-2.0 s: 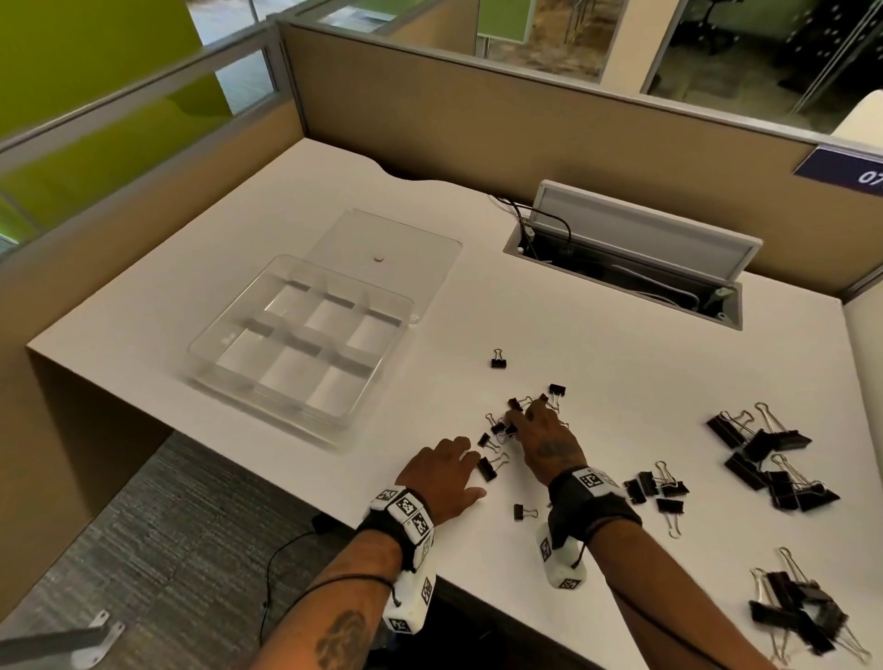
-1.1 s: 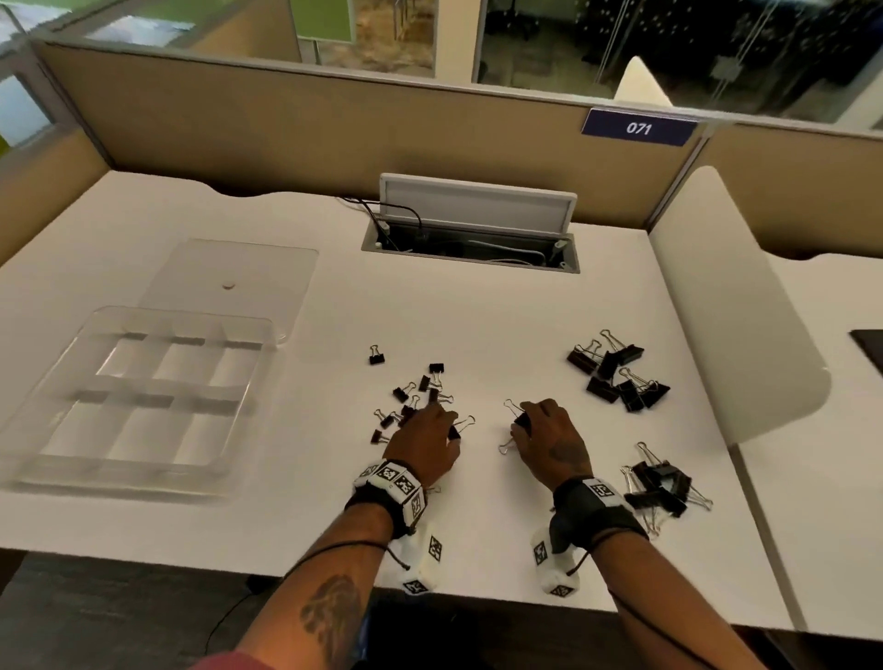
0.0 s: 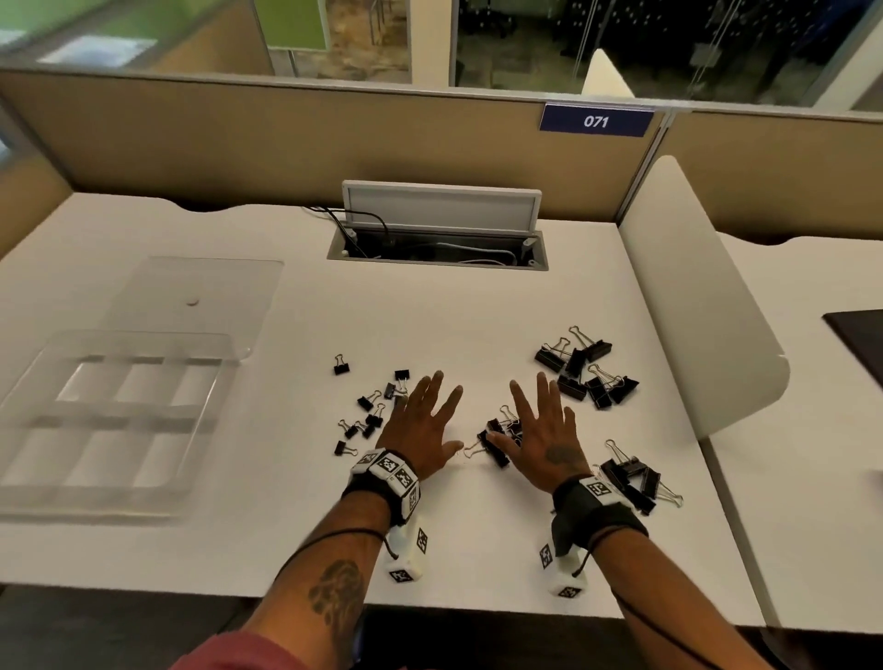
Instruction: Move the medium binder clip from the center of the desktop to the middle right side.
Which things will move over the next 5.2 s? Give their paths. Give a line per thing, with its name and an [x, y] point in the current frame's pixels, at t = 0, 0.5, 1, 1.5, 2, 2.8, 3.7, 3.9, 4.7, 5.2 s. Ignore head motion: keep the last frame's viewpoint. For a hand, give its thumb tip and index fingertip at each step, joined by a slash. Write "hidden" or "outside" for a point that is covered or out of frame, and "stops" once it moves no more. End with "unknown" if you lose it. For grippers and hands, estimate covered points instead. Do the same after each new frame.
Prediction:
small black binder clip: [341, 367] [341, 367] [341, 367] [341, 367] [341, 367] [341, 367] [341, 367] [341, 367] [364, 358] [379, 352]
small black binder clip: [366, 403] [366, 403] [366, 403] [365, 404] [368, 398] [426, 358] stops
small black binder clip: [397, 403] [397, 403] [395, 403] hidden hidden [456, 355] hidden hidden hidden hidden
small black binder clip: [402, 374] [402, 374] [402, 374] [402, 374] [402, 374] [402, 374] [402, 374] [402, 374] [432, 364] [449, 358]
left hand: [457, 439]/[451, 383] [369, 435]/[355, 382] [350, 418]/[350, 374] [357, 412]/[368, 385] [356, 404]/[361, 394] [423, 360]/[420, 352] [354, 376]/[344, 324] [341, 390]/[332, 338] [324, 380]/[352, 360] [382, 358]/[380, 349]
right hand: [490, 432]/[514, 382] [414, 429]/[430, 378] [396, 425]/[395, 391] [396, 420]/[398, 413] [422, 394]/[431, 389] [452, 364]/[454, 349] [408, 360]/[427, 322] [395, 374]/[409, 338] [413, 375]/[411, 373] [441, 362]/[448, 358]

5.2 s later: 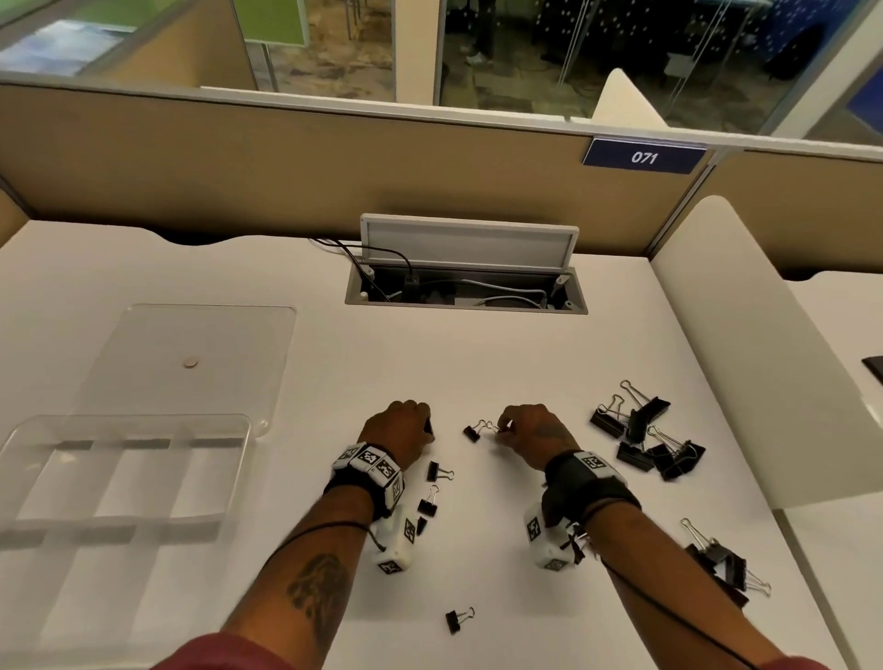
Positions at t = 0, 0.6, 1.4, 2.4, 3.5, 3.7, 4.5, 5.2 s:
small black binder clip: [428, 427] [461, 439] stops
small black binder clip: [502, 427] [505, 436] [510, 449] stops
small black binder clip: [433, 471] [433, 471] [456, 477] [497, 432] [490, 445] stops
small black binder clip: [428, 507] [428, 507] [422, 521] hidden [462, 458] stops
small black binder clip: [454, 620] [454, 620] [454, 620] [454, 620] [452, 619] [450, 596] [441, 516] [443, 543]
small black binder clip: [391, 550] [391, 550] [391, 550] [391, 550] [391, 550] [391, 550] [402, 542] [415, 563]
left hand: [432, 434]/[426, 419] [420, 449]/[425, 418] [436, 509]/[415, 479] [434, 480]/[436, 463] [391, 581]/[381, 509] [399, 570]/[394, 501] [410, 562]/[403, 524] [404, 592]/[391, 511]
right hand: [497, 435]/[502, 428] [490, 444]/[484, 426] [466, 483]/[455, 470] [500, 445]/[489, 416] [443, 646]/[437, 595] [465, 613]/[462, 602] [440, 532]/[441, 521] [443, 580]/[460, 504]

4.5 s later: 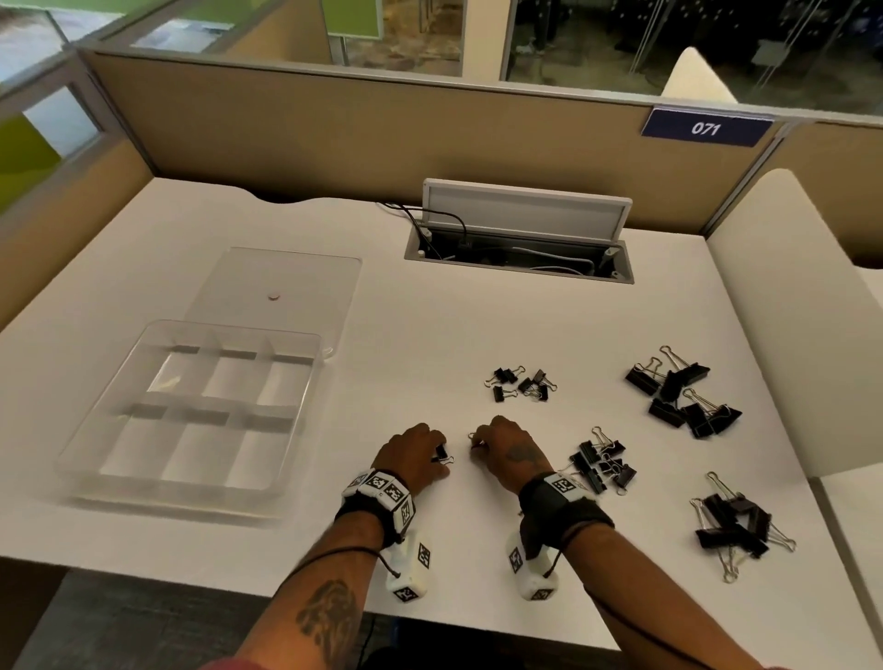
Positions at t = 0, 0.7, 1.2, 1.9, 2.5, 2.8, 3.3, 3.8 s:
small black binder clip: [476, 439] [476, 460] [476, 460] [484, 465] hidden hidden hidden [307, 363]
small black binder clip: [440, 455] [451, 469] [451, 469] [451, 469] [462, 467] [411, 448] [330, 416] [234, 379]
left hand: [446, 470]/[442, 442] [441, 485]/[434, 420] [440, 507]/[443, 444] [452, 485]/[448, 443] [451, 476]/[454, 457] [443, 476]/[445, 462] [425, 446]/[424, 430] [236, 386]/[232, 383]
right hand: [475, 450]/[476, 443] [475, 480]/[494, 423] [471, 499]/[484, 450] [488, 467]/[483, 454] [504, 464]/[497, 451] [508, 463]/[500, 452] [477, 430]/[472, 420] [293, 363]/[291, 356]

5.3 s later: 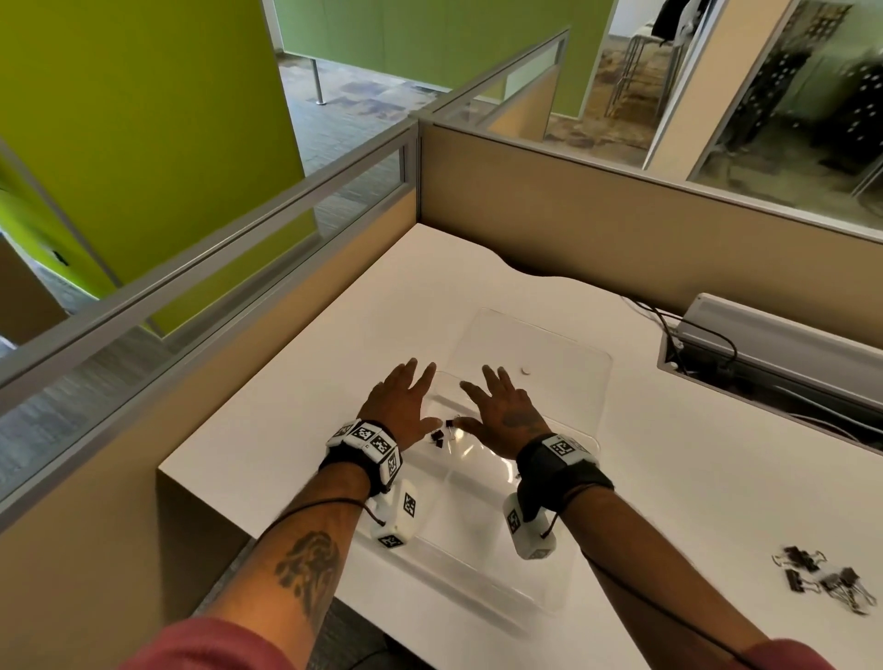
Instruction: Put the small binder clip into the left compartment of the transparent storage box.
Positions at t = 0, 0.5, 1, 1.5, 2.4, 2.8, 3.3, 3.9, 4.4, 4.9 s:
small black binder clip: [858, 598] [858, 598] [858, 598] hidden hidden hidden [841, 600] [857, 610] [860, 613] [778, 548]
small black binder clip: [796, 580] [796, 580] [796, 580] [796, 580] [796, 580] [792, 581] [787, 578] [784, 595] [770, 583] [712, 515]
left hand: [441, 419]/[431, 364] [510, 454]/[501, 390] [690, 528]/[688, 457] [817, 589]/[807, 513] [819, 601]/[803, 528] [822, 606]/[800, 548] [808, 601]/[793, 567] [796, 616]/[788, 585] [781, 596]/[787, 590] [741, 536]/[739, 522]
right hand: [459, 421]/[469, 383] [533, 463]/[554, 418] [726, 558]/[737, 508] [869, 636]/[872, 579] [849, 613]/[840, 574] [852, 609]/[842, 592] [868, 616]/[855, 600] outside/[873, 608] outside/[878, 615] [801, 569]/[791, 552]

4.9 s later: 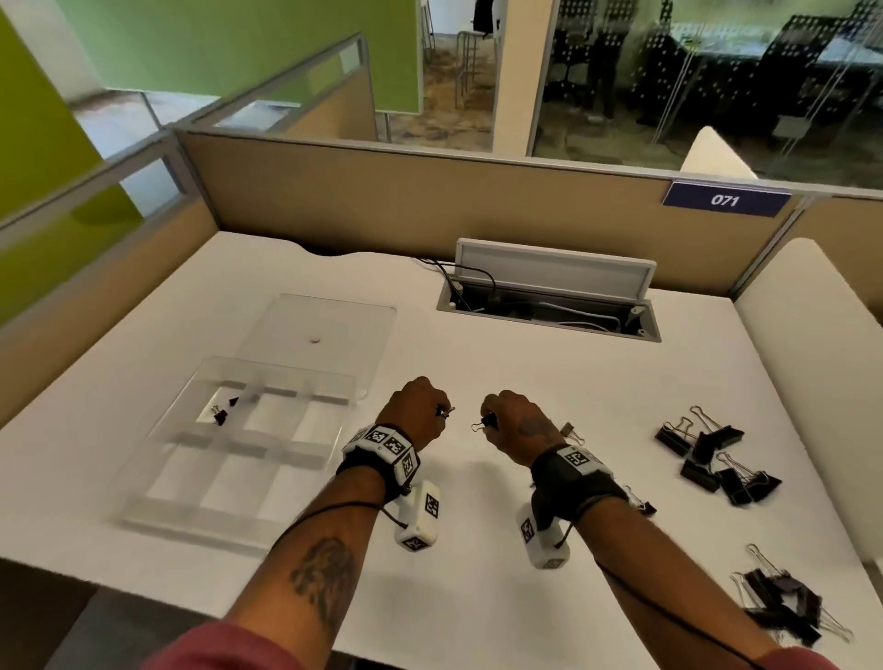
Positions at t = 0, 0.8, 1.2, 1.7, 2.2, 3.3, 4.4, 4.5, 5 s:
small black binder clip: [490, 420] [279, 392] [280, 390] [277, 396] [273, 422] stops
small black binder clip: [441, 410] [246, 395] [256, 400] [261, 419] stops
left hand: [441, 416]/[447, 407] [217, 404]/[232, 395] [230, 401]/[242, 390] [225, 405]/[233, 378] [234, 410]/[222, 360] [467, 422]/[459, 373] [537, 432]/[530, 400] [540, 433]/[534, 403] [537, 429]/[541, 428]
right hand: [488, 427]/[485, 418] [262, 402]/[263, 391] [258, 396]/[260, 387] [251, 398]/[254, 389] [237, 409]/[263, 364] [489, 425]/[507, 388] [567, 434]/[563, 428] [569, 433]/[566, 425] [580, 434]/[573, 428]

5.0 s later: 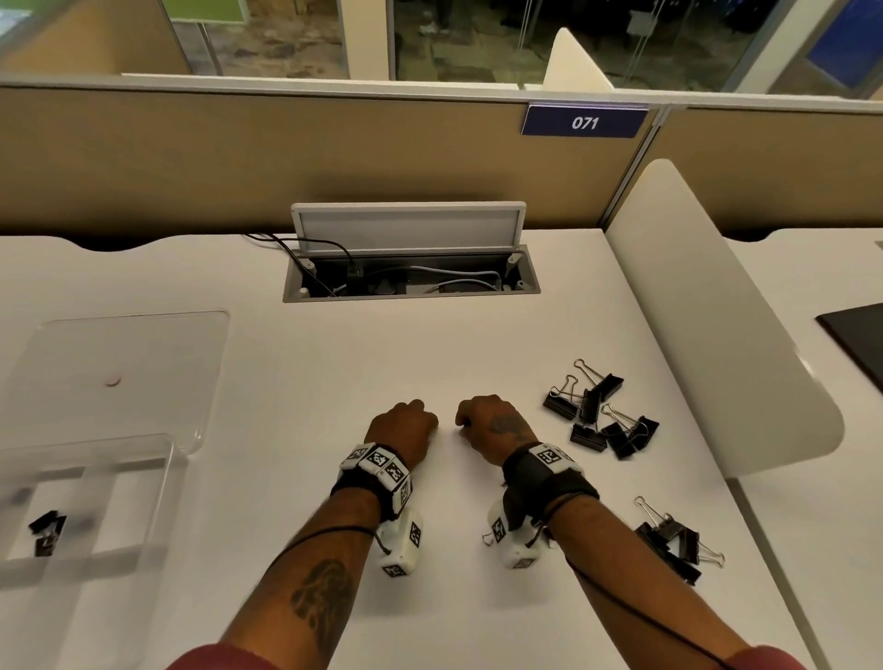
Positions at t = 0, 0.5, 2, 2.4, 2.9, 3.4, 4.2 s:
small black binder clip: [419, 429] [419, 429] [419, 429] [419, 429] [419, 429] [202, 475] hidden
small black binder clip: [461, 419] [438, 419] [113, 495] [92, 499] [43, 540] stops
left hand: [422, 434]/[428, 428] [385, 438]/[393, 424] [13, 514]/[15, 463] [3, 530]/outside outside outside outside
right hand: [469, 428]/[461, 420] [445, 427]/[436, 420] [93, 506]/[93, 490] [69, 510]/[68, 498] [30, 497]/[31, 480] [115, 520]/[116, 496] [92, 493]/[106, 477]

